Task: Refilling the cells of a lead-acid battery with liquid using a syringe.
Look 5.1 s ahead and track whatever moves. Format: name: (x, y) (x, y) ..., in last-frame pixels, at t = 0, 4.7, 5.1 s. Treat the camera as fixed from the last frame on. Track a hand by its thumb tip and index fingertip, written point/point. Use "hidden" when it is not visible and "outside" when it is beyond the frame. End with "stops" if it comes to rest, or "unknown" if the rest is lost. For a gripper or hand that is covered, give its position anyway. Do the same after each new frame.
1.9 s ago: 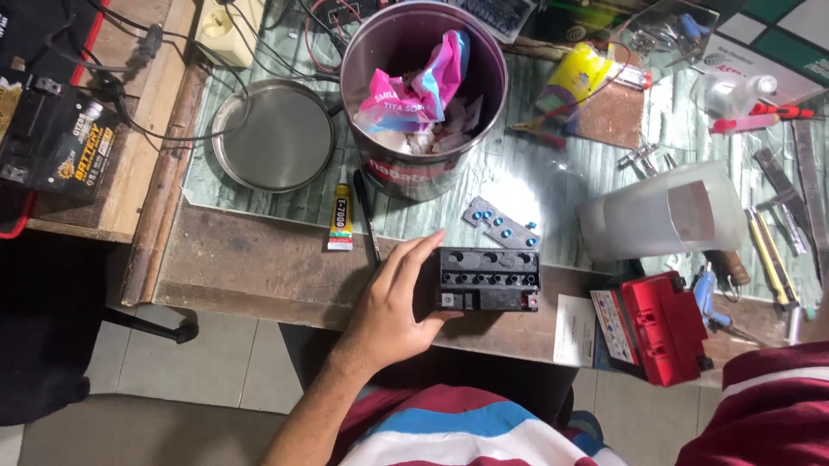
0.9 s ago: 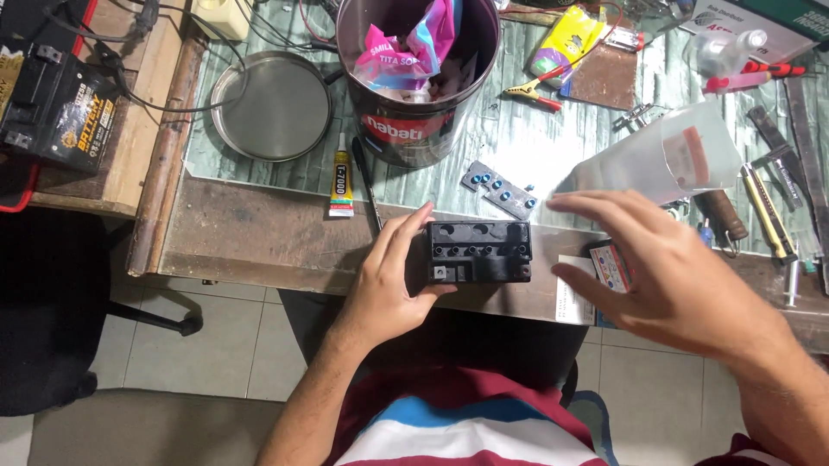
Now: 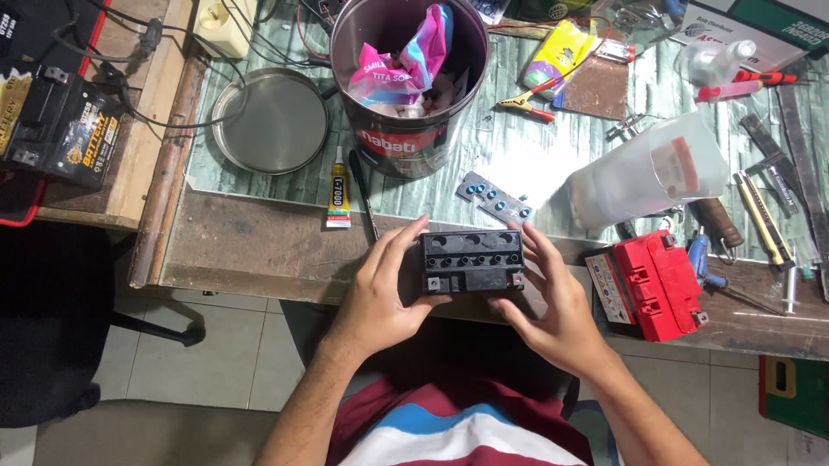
left hand: (449, 297)/(426, 214) (441, 286)/(413, 220) (425, 294)/(400, 228)

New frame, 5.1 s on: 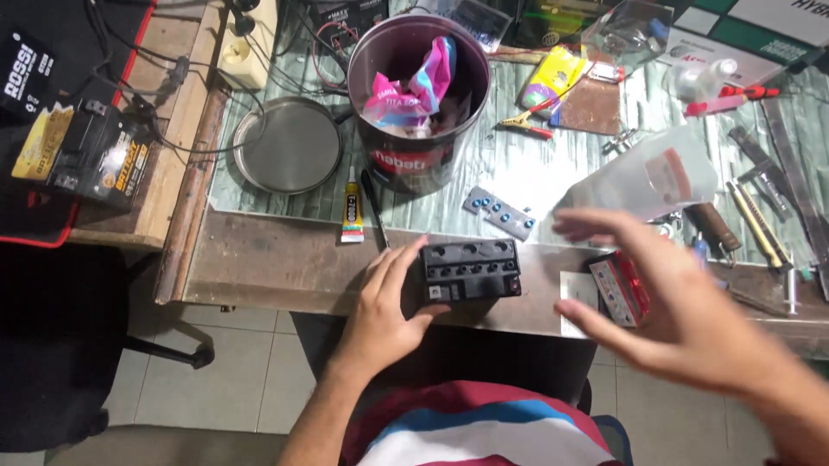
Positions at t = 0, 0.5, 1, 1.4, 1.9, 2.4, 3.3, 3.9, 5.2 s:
thin clear plastic syringe: hidden (411, 273) (411, 264) (376, 250) (410, 278) (601, 291) (529, 244) (526, 247) hidden
left hand: (447, 306)/(424, 241) (403, 301)/(393, 287) (401, 286)/(397, 282) (355, 272)/(358, 271) (390, 305)/(390, 299) (485, 363)/(453, 267) (470, 317)/(443, 238) (469, 317)/(444, 237) (510, 302)/(524, 272)
right hand: (567, 303)/(561, 214) (495, 310)/(544, 242) (491, 311)/(541, 236) (485, 308)/(535, 238) (504, 312)/(539, 293) (574, 280)/(557, 279) (513, 258)/(506, 249) (512, 257)/(504, 246) (512, 273)/(498, 251)

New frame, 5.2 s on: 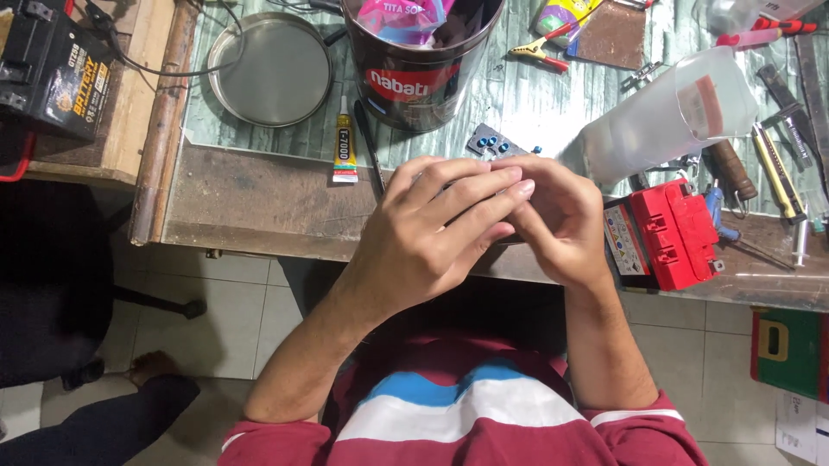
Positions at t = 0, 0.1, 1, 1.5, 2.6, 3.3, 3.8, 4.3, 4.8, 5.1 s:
left hand: (509, 220)/(525, 184) (501, 205)/(522, 181) (505, 157)/(506, 169) (502, 147)/(500, 175) (516, 138)/(533, 156) (487, 167)/(532, 176) (484, 165)/(524, 179) (481, 169)/(514, 184) (498, 170)/(549, 174) (497, 166)/(545, 171)
right hand: (510, 192)/(495, 173) (514, 193)/(496, 177) (501, 194)/(490, 194) (508, 195)/(495, 191) (506, 188)/(510, 204) stops

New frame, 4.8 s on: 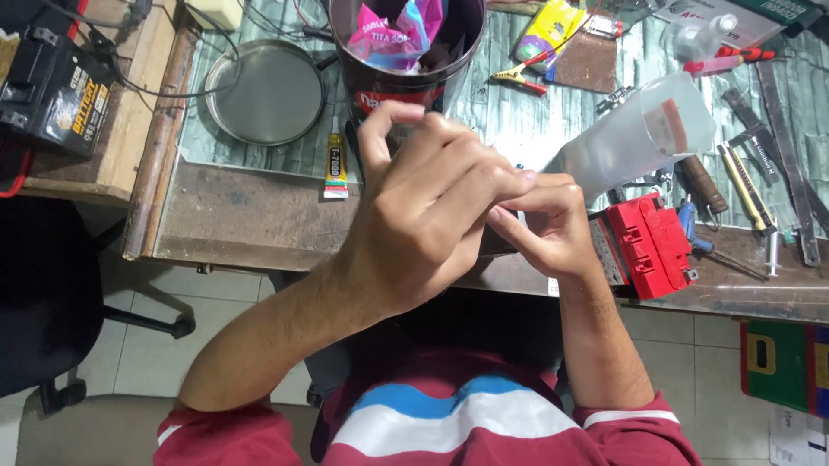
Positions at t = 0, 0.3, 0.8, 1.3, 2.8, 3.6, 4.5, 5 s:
thin clear plastic syringe: hidden hidden hidden hidden (519, 191) (494, 201) (595, 77) (521, 42)
dark Nabati tin with wrappers inside: (405, 56) (405, 56) (405, 56) (405, 56) (405, 56) (405, 56) (385, 65) (370, 65)
left hand: (473, 183)/(518, 186) (472, 180)/(514, 184) (480, 179)/(509, 186) (475, 185)/(509, 184) (496, 163)/(538, 148) (418, 154)/(363, 86) (375, 114)/(369, 118) (367, 130)/(364, 126)
right hand: (487, 208)/(490, 217) (486, 207)/(487, 217) (485, 206)/(484, 215) (484, 206)/(483, 217) (487, 206)/(479, 209) (484, 219)/(470, 198) (784, 89)/(623, 112) outside/(526, 70)

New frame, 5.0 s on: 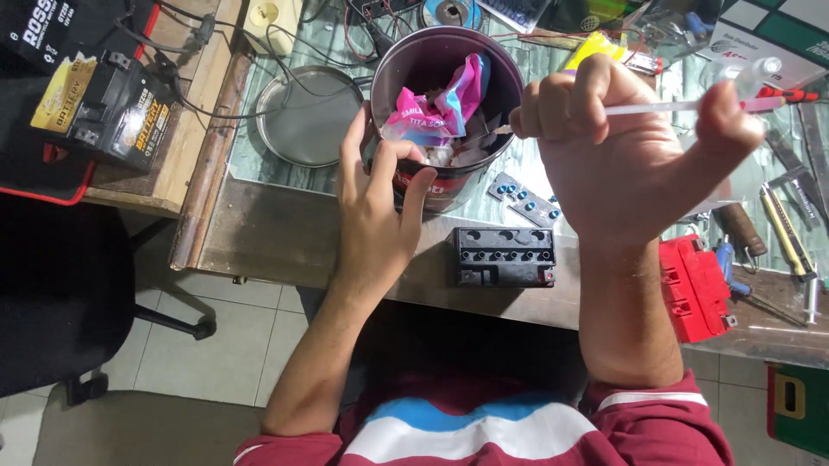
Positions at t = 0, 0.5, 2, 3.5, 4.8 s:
thin clear plastic syringe: (602, 114) (565, 114) (567, 104) (558, 106) (531, 141)
left hand: (426, 170)/(421, 164) (433, 179)/(418, 162) (435, 185)/(420, 159) (463, 176)/(437, 139) (527, 131)/(521, 131)
right hand: (727, 92)/(600, 135) (625, 98)/(572, 121) (612, 98)/(600, 105) (615, 98)/(581, 118) (570, 164)/(563, 183)

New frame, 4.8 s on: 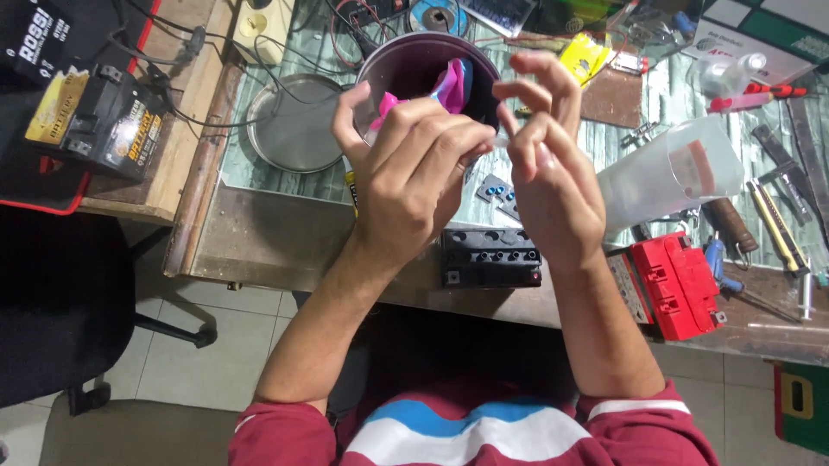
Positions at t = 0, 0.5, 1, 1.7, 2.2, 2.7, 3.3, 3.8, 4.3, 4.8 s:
thin clear plastic syringe: (497, 141) (496, 161) (498, 171) (499, 171) (505, 171) (487, 166) (482, 184) stops
left hand: (495, 132)/(489, 132) (480, 150)/(482, 153) (472, 152)/(488, 156) (478, 153)/(491, 158) (488, 157)/(490, 158) (471, 154)/(483, 153) (478, 163)/(485, 167) (485, 174)/(487, 172) (476, 174)/(487, 173) (470, 176)/(484, 172)
right hand: (533, 162)/(529, 181) (536, 189)/(542, 214) (530, 195)/(531, 223) (541, 219)/(543, 243) (567, 207)/(557, 213) (522, 190)/(515, 181) (522, 239)/(529, 238) (524, 246)/(528, 249) (508, 226)/(514, 231) (511, 236)/(515, 246)

